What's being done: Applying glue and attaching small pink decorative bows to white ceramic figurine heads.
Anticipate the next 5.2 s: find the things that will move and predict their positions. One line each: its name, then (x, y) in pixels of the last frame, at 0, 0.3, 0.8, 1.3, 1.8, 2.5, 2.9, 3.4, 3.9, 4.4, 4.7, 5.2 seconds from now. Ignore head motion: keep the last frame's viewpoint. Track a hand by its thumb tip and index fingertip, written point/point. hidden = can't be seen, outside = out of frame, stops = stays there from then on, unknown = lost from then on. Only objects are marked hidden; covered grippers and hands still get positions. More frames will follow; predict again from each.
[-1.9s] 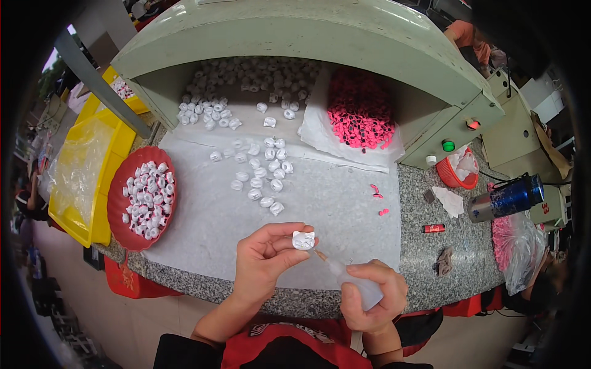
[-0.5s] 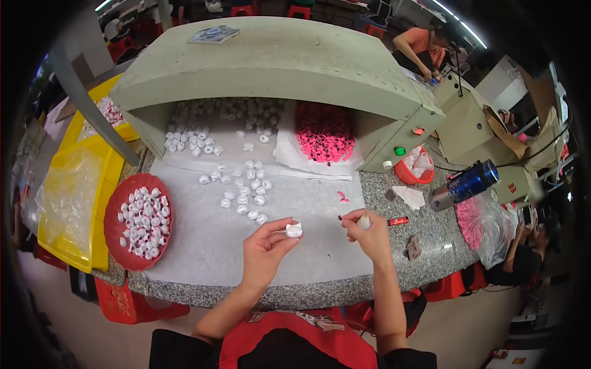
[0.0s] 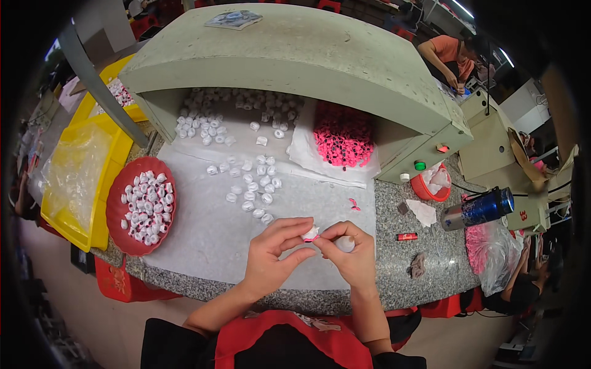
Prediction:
translucent glue bottle: (345, 244) (343, 250) (344, 253) (341, 245) (348, 247) (305, 238) (331, 243) (354, 255) (348, 269) (342, 272) (348, 269) (350, 269)
white figurine head: (309, 232) (308, 234) (309, 237) (309, 233) (314, 244) (169, 206) hidden hidden hidden hidden hidden hidden
white figurine head: (232, 197) (232, 197) (232, 197) (232, 197) (232, 197) (232, 197) (226, 199) (298, 229) stops
left hand: (306, 246)/(309, 226) (305, 245)/(308, 224) (306, 243)/(313, 228) (298, 231)/(307, 219) (307, 252)/(306, 234) (177, 214)/(170, 202) (238, 200)/(235, 187) (297, 237)/(300, 214) (298, 239)/(294, 219) (296, 240)/(295, 220) stops
right hand: (317, 240)/(323, 234) (313, 245)/(317, 231) (315, 245)/(320, 237) (312, 239)/(321, 226) (317, 251)/(321, 238) (281, 237)/(285, 225) (314, 243)/(323, 223) (353, 259)/(359, 240) (333, 268)/(344, 253) (328, 267)/(337, 254) (332, 266)/(340, 253) (334, 269)/(344, 255)

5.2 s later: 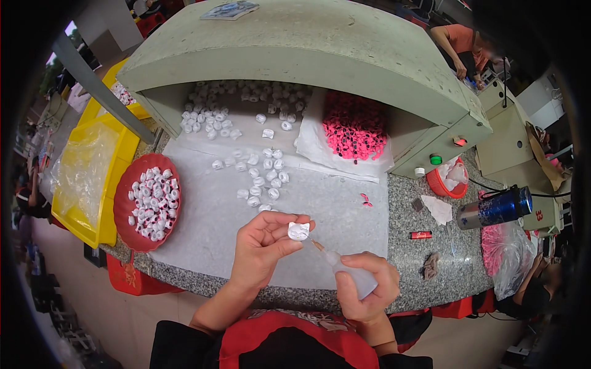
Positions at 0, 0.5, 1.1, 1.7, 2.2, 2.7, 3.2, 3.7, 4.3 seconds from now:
translucent glue bottle: (355, 275) (355, 260) (370, 214) (365, 242) (358, 234) (354, 245) (352, 252) stops
white figurine head: (298, 231) (298, 226) (314, 232) (314, 235) (303, 230) (312, 234) (316, 241) (312, 236) (317, 250)
small pink bow: (368, 204) (368, 204) (355, 218) (340, 234) (339, 228) (313, 242) (317, 247) (315, 243) hidden
left hand: (298, 245)/(294, 218) (294, 241)/(290, 216) (307, 245)/(305, 224) (309, 245)/(307, 225) (304, 242)/(302, 222) (309, 248)/(310, 229) (309, 247)/(314, 229) (306, 242)/(312, 226) (309, 257)/(309, 239)
right hand: (338, 274)/(348, 260) (349, 259)/(355, 247) (365, 213)/(372, 209) (343, 240)/(344, 234) (343, 234)/(345, 227) (320, 243)/(326, 239) (321, 248)/(325, 240) (319, 247)/(324, 237) (318, 254)/(324, 243)

